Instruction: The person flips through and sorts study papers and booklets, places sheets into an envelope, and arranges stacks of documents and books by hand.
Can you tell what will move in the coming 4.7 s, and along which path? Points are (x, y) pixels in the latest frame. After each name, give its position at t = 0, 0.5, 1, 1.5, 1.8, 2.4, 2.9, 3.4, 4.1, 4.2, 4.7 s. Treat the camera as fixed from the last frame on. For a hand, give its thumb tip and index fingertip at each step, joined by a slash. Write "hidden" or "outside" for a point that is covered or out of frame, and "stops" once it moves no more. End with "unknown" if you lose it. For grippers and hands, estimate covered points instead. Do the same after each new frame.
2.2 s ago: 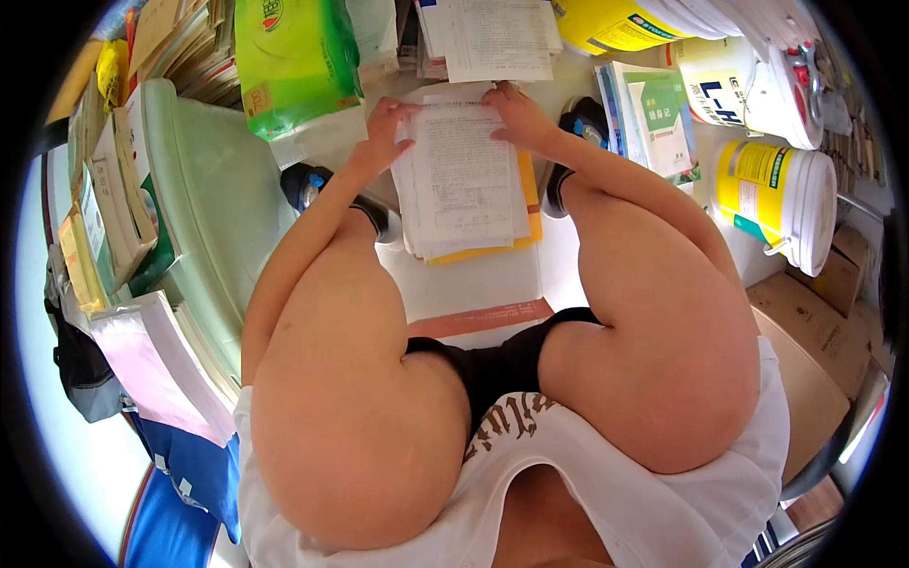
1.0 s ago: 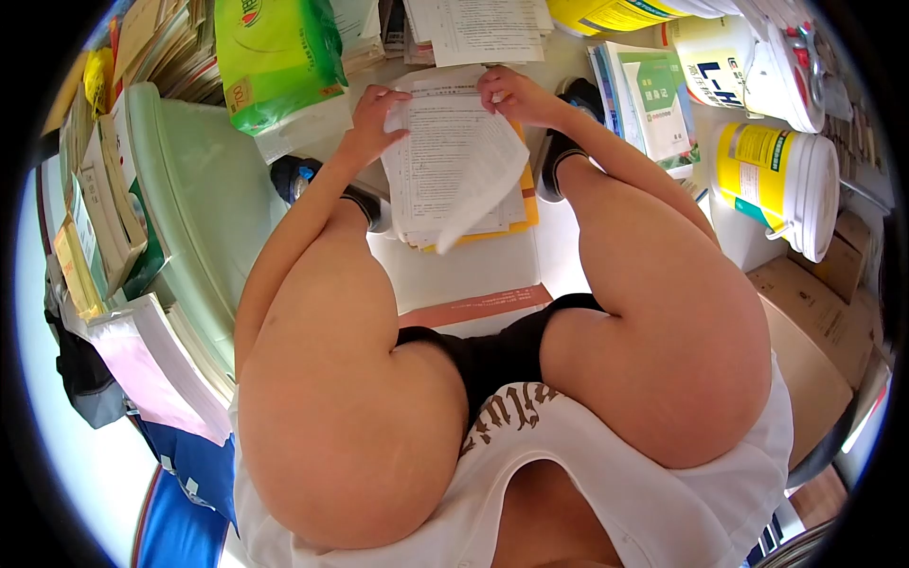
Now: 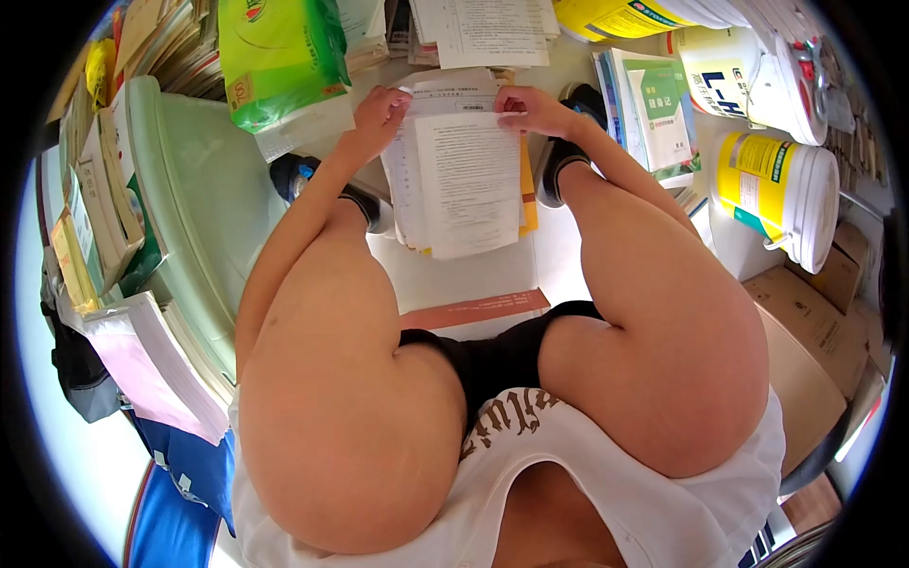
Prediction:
printed exam paper: (470, 182) (464, 179) (479, 114) outside (476, 4) (476, 4) (476, 4) (476, 4) outside outside (430, 116)
answer sheet with barcode and answer grid: (452, 99) (452, 99) (452, 99) (452, 99) (452, 162) (447, 165) (440, 181) (436, 180) (440, 160) (439, 161) (455, 208)
left hand: (405, 111)/(407, 100) (455, 143)/(456, 137) (413, 87)/(411, 79) (404, 117)/(402, 117) (398, 129)/(393, 102) (389, 115)/(384, 88) (402, 143)/(395, 136) (396, 154)/(392, 148) (385, 141)/(378, 145) (385, 137)/(380, 141) (398, 124)/(402, 134)
right hand: (503, 124)/(501, 116) (493, 119)/(495, 111) (532, 96)/(525, 92) outside (488, 70)/(481, 49) (496, 101)/(489, 80) (503, 123)/(500, 114) (499, 94)/(496, 81) (494, 33)/(471, 7) (500, 31)/(476, 2) (465, 173)/(438, 160)

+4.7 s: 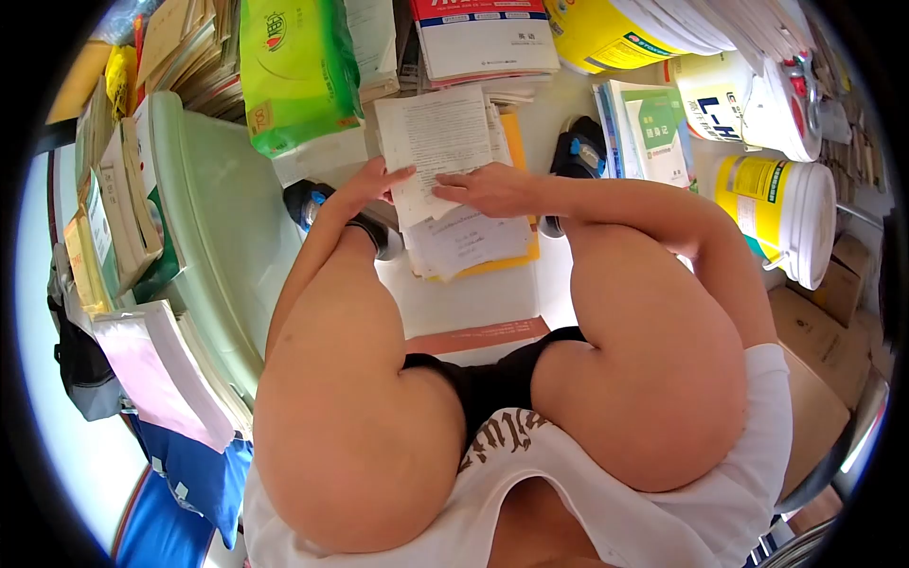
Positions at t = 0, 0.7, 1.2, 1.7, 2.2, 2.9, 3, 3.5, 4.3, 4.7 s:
printed exam paper: (438, 149) (472, 104) (484, 23) stops
answer sheet with barcode and answer grid: (460, 237) (460, 190) (496, 88) stops
large folded answer sheet: (455, 121) (455, 121) (455, 121) (455, 121) (454, 179) (467, 181) stops
left hand: (407, 156)/(411, 165) (420, 148)/(424, 121) (428, 152)/(424, 137) (374, 186)/(366, 158) (401, 224)/(406, 219) (406, 182)/(408, 184) (403, 182)/(406, 181) (410, 184)/(412, 180) (411, 188)/(413, 176) (400, 201)/(399, 200)
right hand: (469, 204)/(444, 192) (525, 117)/(518, 97) (541, 3)/outside (511, 136)/(483, 125) (414, 241)/(412, 189) (403, 216)/(427, 177) (405, 214)/(427, 178) (409, 207)/(425, 182) (414, 214)/(427, 201) (431, 210)/(440, 207)

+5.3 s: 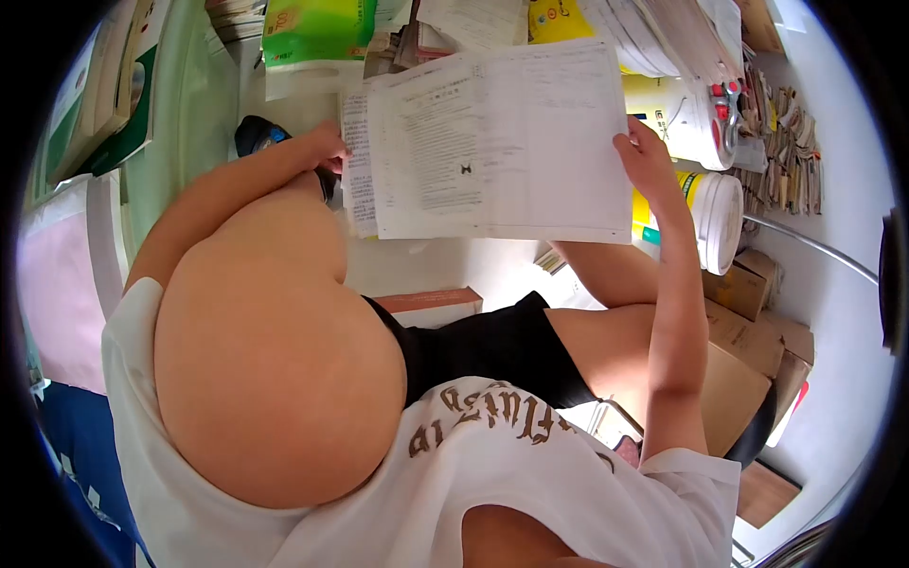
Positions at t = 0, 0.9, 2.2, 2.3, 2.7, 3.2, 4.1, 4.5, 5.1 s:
printed exam paper: (472, 20) (472, 20) (472, 20) (472, 20) (472, 20) outside (423, 121) (390, 130) (419, 140)
answer sheet with barcode and answer grid: (469, 69) (469, 69) (469, 69) (469, 69) (469, 69) (459, 38) hidden hidden hidden
large folded answer sheet: (533, 142) (655, 133) (565, 87) (562, 83) (442, 158) (410, 133) (410, 171) (391, 198) (405, 192)
printed exam booklet: (430, 153) (430, 153) (430, 153) (430, 153) (430, 153) (430, 153) (430, 153) (482, 140) (533, 115)
left hand: (351, 154)/(360, 147) (396, 138)/(385, 129) (542, 86)/(541, 98) (530, 77)/(517, 77) (404, 164)/(410, 146) (377, 133)/(380, 130) (390, 135)/(390, 128) (362, 138)/(362, 128) (382, 145)/(382, 135)
right hand: (617, 137)/(613, 122) (759, 154)/(755, 120) (582, 97)/(551, 83) (591, 95)/(565, 80) (523, 92)/(529, 51) (502, 51)/(484, 21) (474, 130)/(476, 106) (504, 130)/(515, 115) (490, 112)/(494, 96)

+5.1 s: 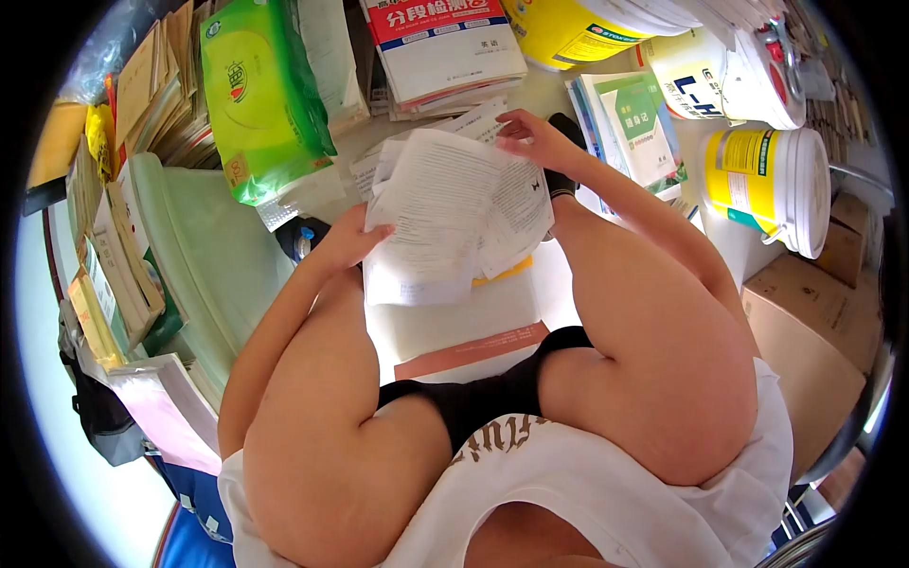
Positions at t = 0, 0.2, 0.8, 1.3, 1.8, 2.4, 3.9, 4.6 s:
printed exam paper: (433, 206) (448, 154) (457, 127) (452, 107) (445, 67) (438, 25) (450, 57) (450, 57)
printed exam booklet: (517, 206) (517, 206) (517, 206) (517, 206) (517, 206) (517, 206) (456, 191) (466, 178)
left hand: (391, 232)/(393, 215) (391, 190)/(390, 176) (419, 164)/(411, 151) (431, 151)/(419, 127) (409, 83)/(407, 77) (422, 103)/(423, 105) (418, 169)/(423, 165) (393, 195)/(394, 189)
right hand: (498, 150)/(502, 122) (548, 112)/(498, 115) (492, 140)/(492, 106) (499, 126)/(493, 105) (503, 97)/(498, 84) (499, 42)/(509, 38) (484, 125)/(487, 109) (521, 120)/(519, 115)

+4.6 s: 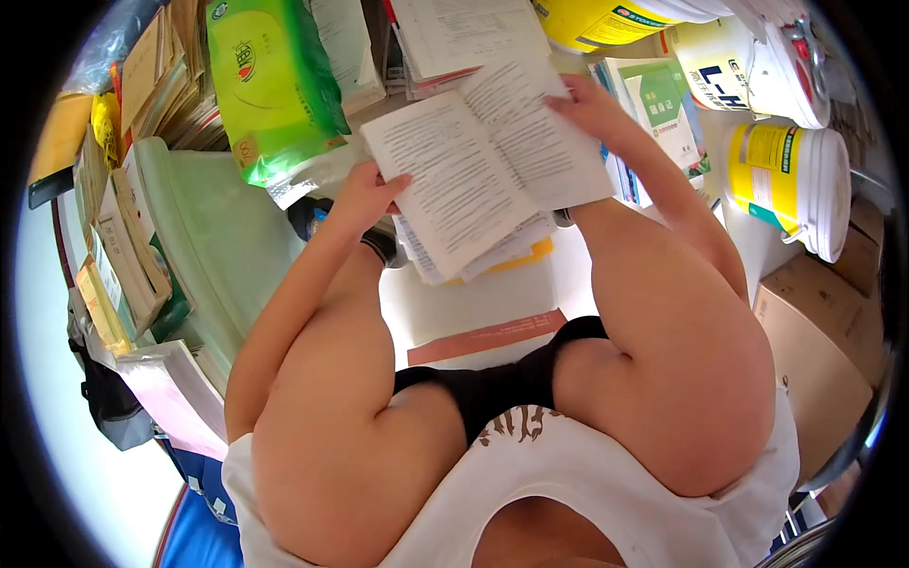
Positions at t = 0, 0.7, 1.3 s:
printed exam booklet: (487, 159) (503, 156) (463, 185)
left hand: (409, 176)/(411, 170) (415, 185)/(416, 187) (464, 180)/(461, 157)
right hand: (545, 101)/(542, 96) (556, 94)/(558, 102) (463, 172)/(469, 165)

